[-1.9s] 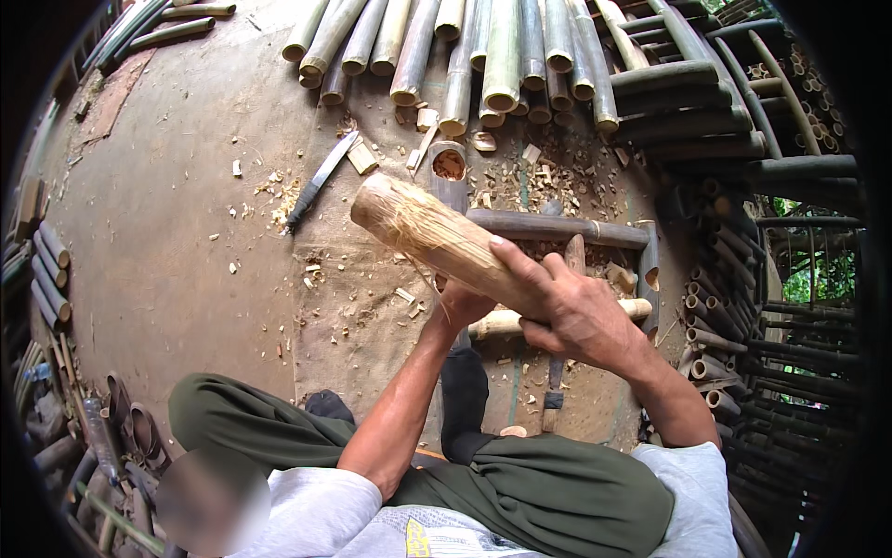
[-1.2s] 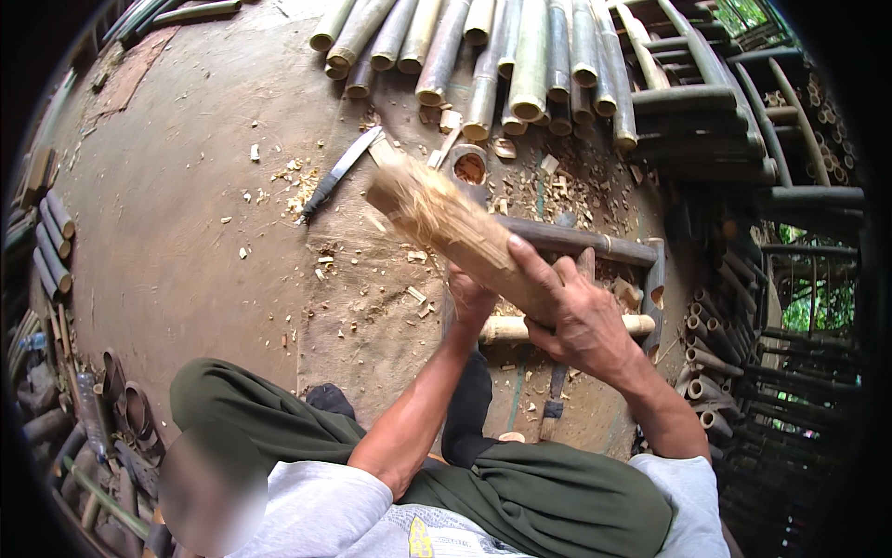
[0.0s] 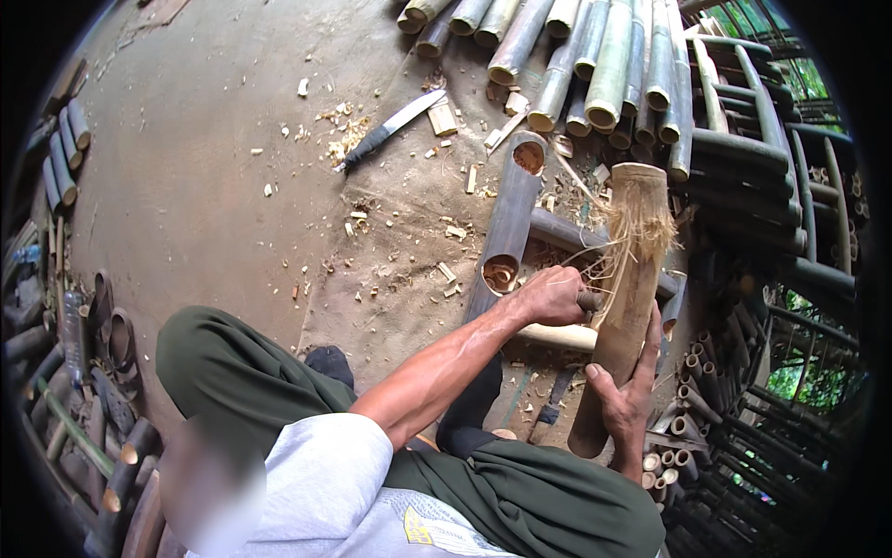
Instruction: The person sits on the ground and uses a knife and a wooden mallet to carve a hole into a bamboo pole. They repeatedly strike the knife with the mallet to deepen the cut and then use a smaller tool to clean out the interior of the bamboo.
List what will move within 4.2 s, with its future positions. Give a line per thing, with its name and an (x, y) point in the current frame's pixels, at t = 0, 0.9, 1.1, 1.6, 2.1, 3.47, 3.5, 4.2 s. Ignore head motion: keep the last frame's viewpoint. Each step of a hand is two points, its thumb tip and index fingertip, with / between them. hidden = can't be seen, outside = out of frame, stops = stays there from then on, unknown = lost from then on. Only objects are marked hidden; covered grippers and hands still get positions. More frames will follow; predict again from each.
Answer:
frayed wooden mallet: (624, 307) (618, 384) (657, 367) (618, 298) (588, 275) (593, 332) (593, 335) (590, 356)
chisel with wooden handle: (569, 297) (542, 254) (541, 255) (538, 257) (508, 244) (522, 298) (518, 301) (517, 323)
left hand: (574, 317)/(572, 309) (574, 284)/(557, 275) (572, 286)/(556, 278) (571, 287)/(562, 279) (540, 280)/(550, 263) (544, 304)/(544, 298) (543, 305)/(542, 298) (538, 344)/(539, 327)
right hand: (590, 371)/(651, 301) (599, 406)/(622, 384) (623, 374)/(656, 360) (602, 344)/(653, 293) (569, 343)/(620, 276) (565, 384)/(616, 341) (565, 388)/(617, 341) (551, 412)/(599, 370)

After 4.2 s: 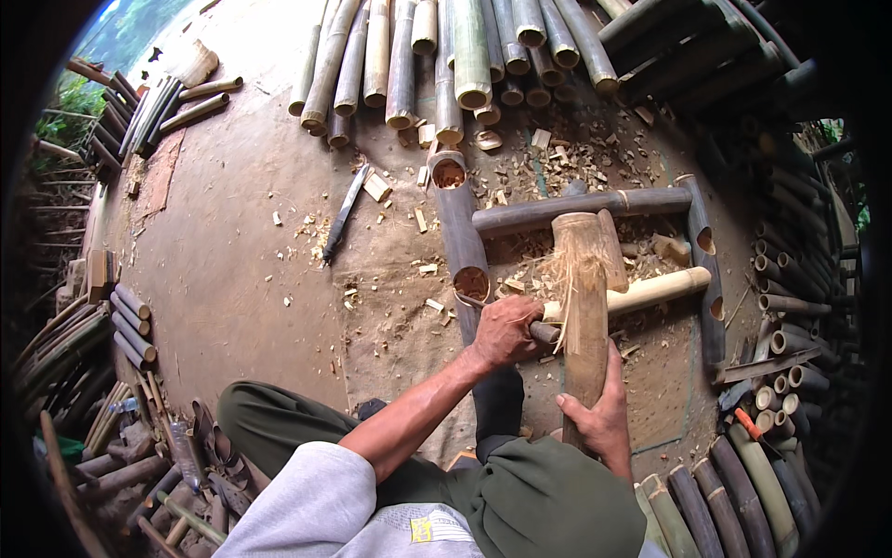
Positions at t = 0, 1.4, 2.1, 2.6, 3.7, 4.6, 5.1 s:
frayed wooden mallet: (585, 324) (577, 305) (550, 269) (535, 274) (511, 266) (471, 251) (519, 272)
chisel with wooden handle: (513, 322) (495, 227) (492, 246) (472, 229) (488, 319) (447, 276) (498, 318)
left hand: (545, 334)/(537, 317) (531, 229)/(517, 237) (530, 256)/(521, 251) (499, 225)/(489, 234) (514, 312)/(503, 299) (486, 262)/(479, 250) (515, 303)/(510, 298)
right hand: (563, 397)/(606, 334) (553, 377)/(596, 310) (550, 327)/(589, 251) (544, 341)/(577, 257) (530, 375)/(564, 284) (518, 337)/(528, 243) (540, 379)/(573, 287)

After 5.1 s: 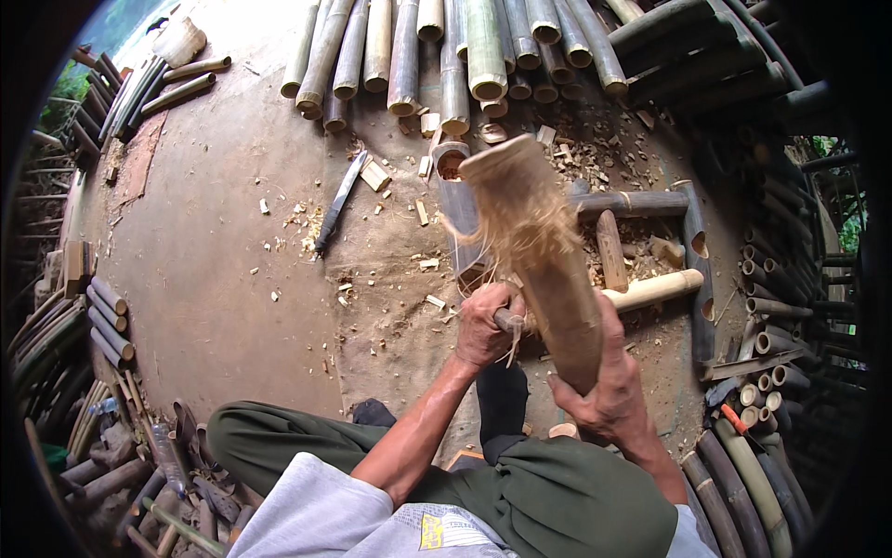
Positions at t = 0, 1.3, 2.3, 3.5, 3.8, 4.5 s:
frayed wooden mallet: (551, 276) (397, 250) (641, 364) (642, 330) stops
chisel with wooden handle: (499, 317) (446, 295) (354, 286) (373, 275) stops
long green bamboo pole: (484, 39) (484, 39) (484, 39) outside (531, 73) (520, 118)
left hand: (518, 301)/(512, 296) (491, 261)/(487, 247) (362, 273)/(338, 273) (493, 309)/(450, 282) (488, 307)/(445, 279) (582, 280)/(581, 284)
right hand: (553, 379)/(589, 289) (519, 319)/(488, 224) (633, 351)/(647, 353) (503, 118)/(499, 125) (570, 335)/(556, 321) (567, 445)/(620, 412)

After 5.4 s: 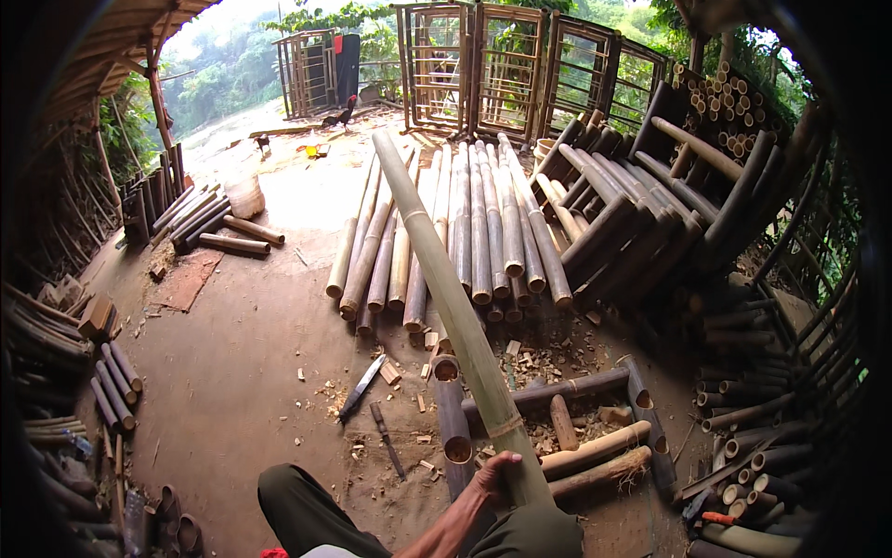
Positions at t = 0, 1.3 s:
long green bamboo pole: (460, 321) (530, 289)
left hand: (515, 455)/(532, 453) (528, 394)/(495, 348)
right hand: (506, 492)/(529, 462) (471, 461)/(458, 431)

